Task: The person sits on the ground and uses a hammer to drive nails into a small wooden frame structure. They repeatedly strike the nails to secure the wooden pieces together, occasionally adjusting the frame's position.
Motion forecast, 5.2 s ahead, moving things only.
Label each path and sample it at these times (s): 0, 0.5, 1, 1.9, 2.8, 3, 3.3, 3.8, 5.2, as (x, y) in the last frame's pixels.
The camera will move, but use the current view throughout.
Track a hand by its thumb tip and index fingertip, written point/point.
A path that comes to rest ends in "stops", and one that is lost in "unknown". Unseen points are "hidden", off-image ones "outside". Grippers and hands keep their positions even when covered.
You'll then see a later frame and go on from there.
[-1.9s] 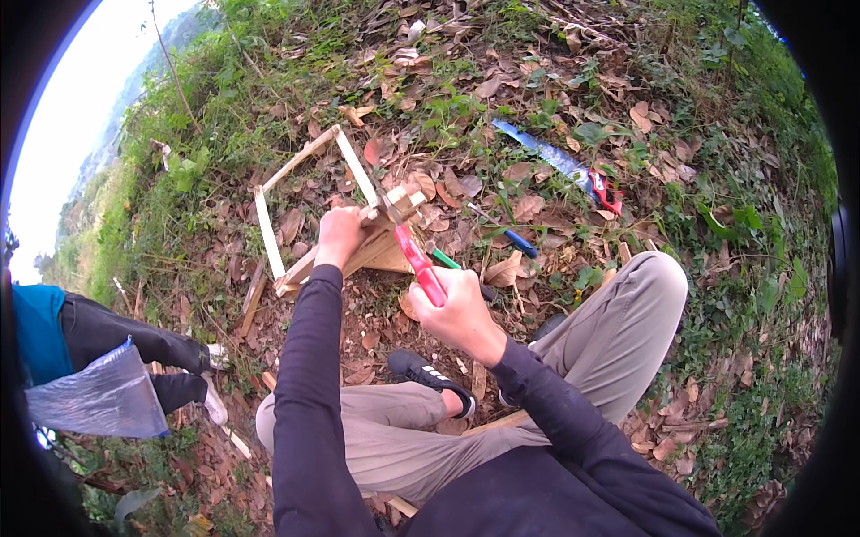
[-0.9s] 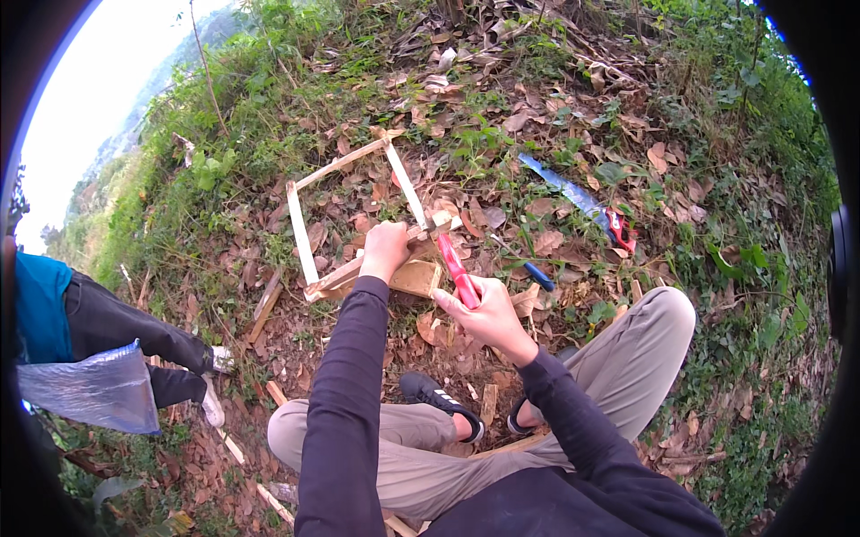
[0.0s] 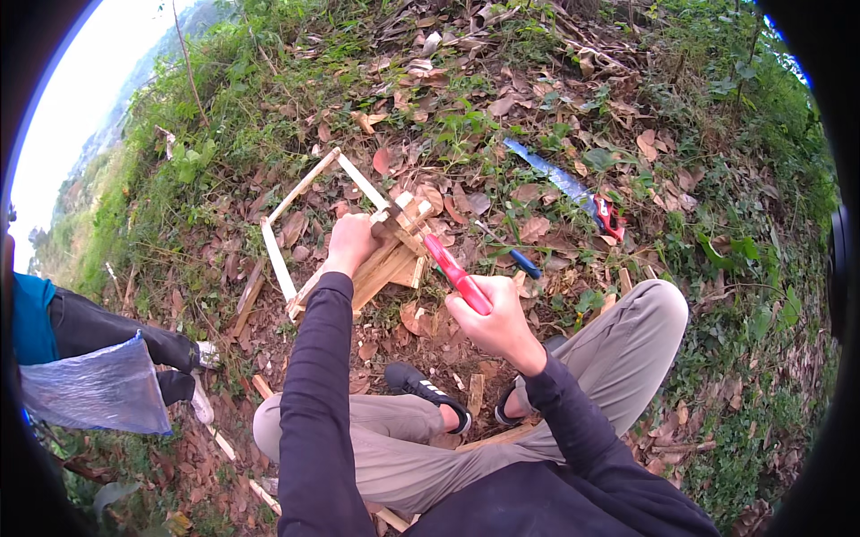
small slatted wooden stool: (352, 239) (345, 224) (345, 227) (343, 239) (340, 243) (347, 239) (339, 240) (340, 248) (357, 261)
red-handled saw with dark blade: (435, 248) (440, 264) (432, 265) (424, 256) (399, 260) (423, 261) (404, 275) (414, 262) (515, 240)
left hand: (383, 240)/(369, 229) (374, 233)/(360, 222) (370, 231)/(360, 213) (379, 239)/(365, 231) (373, 243)/(360, 240) (375, 245)/(371, 241) (371, 245)/(365, 243) (384, 261)/(382, 256) (361, 251)/(352, 229)
right hand: (456, 299)/(472, 311) (459, 326)/(472, 335) (456, 319)/(465, 327) (444, 312)/(460, 322) (416, 308)/(432, 318) (427, 311)/(443, 323) (422, 326)/(433, 332) (395, 292)/(416, 305) (534, 278)/(541, 288)

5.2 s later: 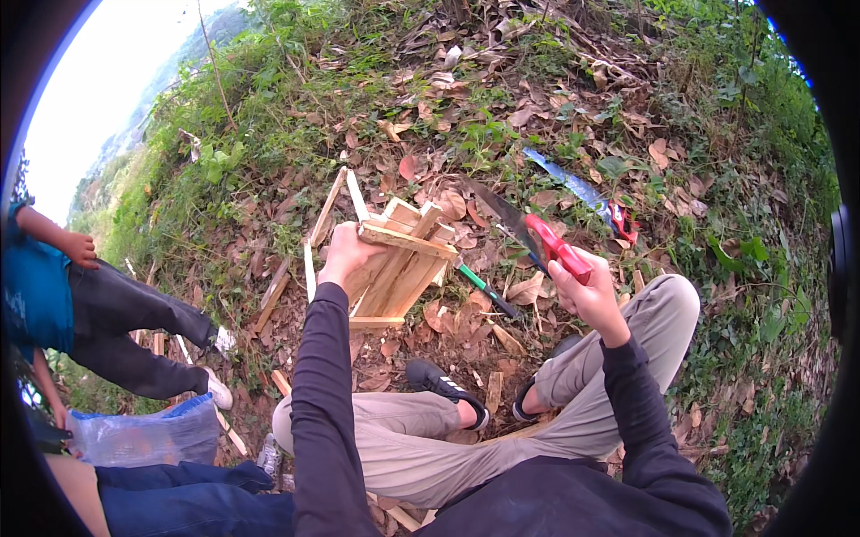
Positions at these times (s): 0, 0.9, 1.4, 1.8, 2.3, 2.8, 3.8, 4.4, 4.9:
small slatted wooden stool: (384, 258) (395, 275) (392, 263) (408, 241) (413, 200) (384, 221) (394, 246) stops
red-handled saw with dark blade: (533, 231) (503, 211) (483, 234) (497, 227) (495, 209) (474, 208) (503, 222) (504, 233) (480, 241)
left hand: (389, 248)/(381, 228) (385, 255)/(385, 226) (375, 225)/(391, 186) (410, 194)/(420, 188) (420, 245)/(422, 189) (367, 256)/(386, 225) (400, 188)/(387, 190) (401, 182)/(389, 193) (400, 182)/(394, 192)
right hand: (551, 265)/(558, 275) (473, 276)/(492, 248) (448, 274)/(475, 269) (464, 239)/(481, 248) (453, 206)/(469, 217) (437, 210)/(446, 214) (488, 222)/(491, 240) (517, 299)/(528, 313) (493, 296)/(504, 311)

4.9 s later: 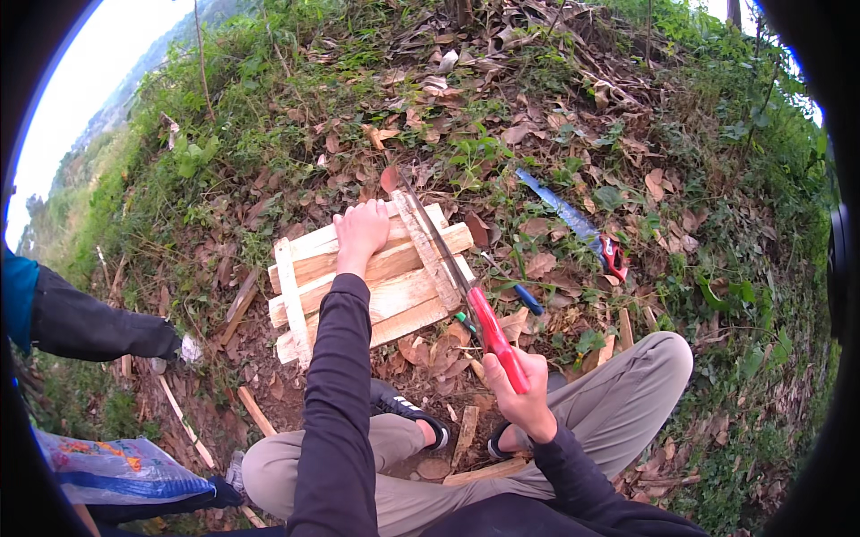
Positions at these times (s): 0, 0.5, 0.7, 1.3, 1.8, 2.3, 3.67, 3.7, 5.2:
red-handled saw with dark blade: (470, 291) (473, 288) (470, 295) (458, 274) (468, 279) (485, 318) (458, 280) (465, 291) (473, 288)
right hand: (482, 357)/(491, 371) (482, 349)/(489, 363) (483, 358)/(488, 370) (471, 336)/(479, 356) (479, 338)/(482, 352) (498, 376)/(496, 375) (476, 355)/(479, 364) (483, 366)/(486, 376) (487, 351)/(488, 357)

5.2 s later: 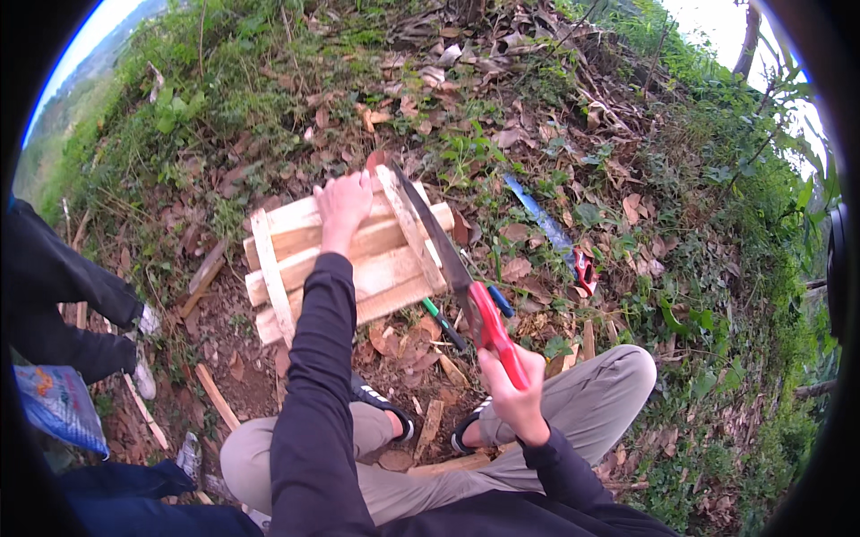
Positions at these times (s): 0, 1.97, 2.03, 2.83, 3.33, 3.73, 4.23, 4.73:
small slatted wooden stool: (352, 255) (340, 246) (342, 248) (334, 248) (322, 247) (330, 247) (336, 252) (321, 247)
red-handled saw with dark blade: (469, 287) (438, 239) (433, 236) (436, 253) (441, 273) (437, 254) (441, 261) (447, 294)
left hand: (367, 174)/(362, 186) (352, 170)/(347, 180) (357, 170)/(353, 180) (357, 171)/(351, 185) (332, 166)/(326, 180) (343, 169)/(338, 182) (359, 172)/(352, 183) (332, 166)/(327, 179)
right hand: (478, 350)/(477, 356) (452, 331)/(457, 349) (438, 295)/(446, 313) (449, 323)/(458, 343) (454, 346)/(461, 364) (446, 323)/(448, 335) (451, 329)/(457, 343) (461, 370)/(462, 382)

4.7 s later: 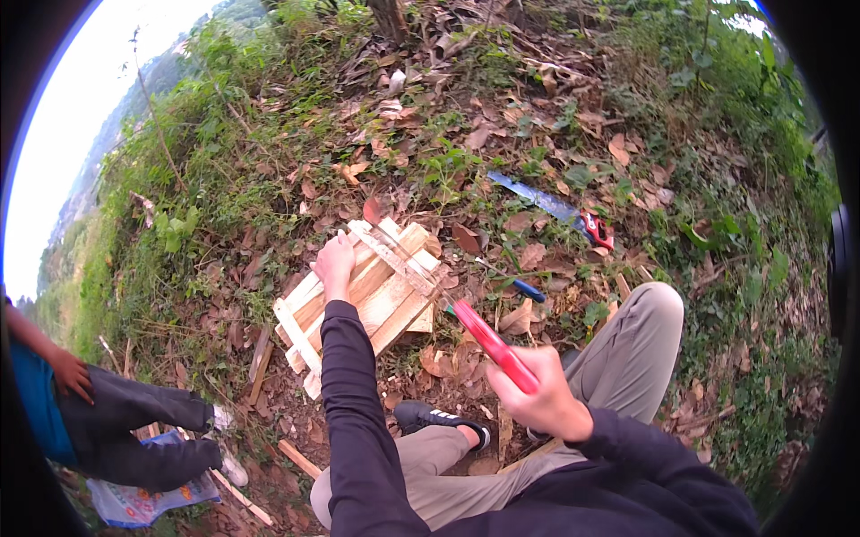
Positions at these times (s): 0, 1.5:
red-handled saw with dark blade: (460, 309) (431, 268)
left hand: (341, 231)/(342, 242) (364, 229)/(367, 245)
right hand: (491, 368)/(498, 378) (457, 304)/(470, 317)

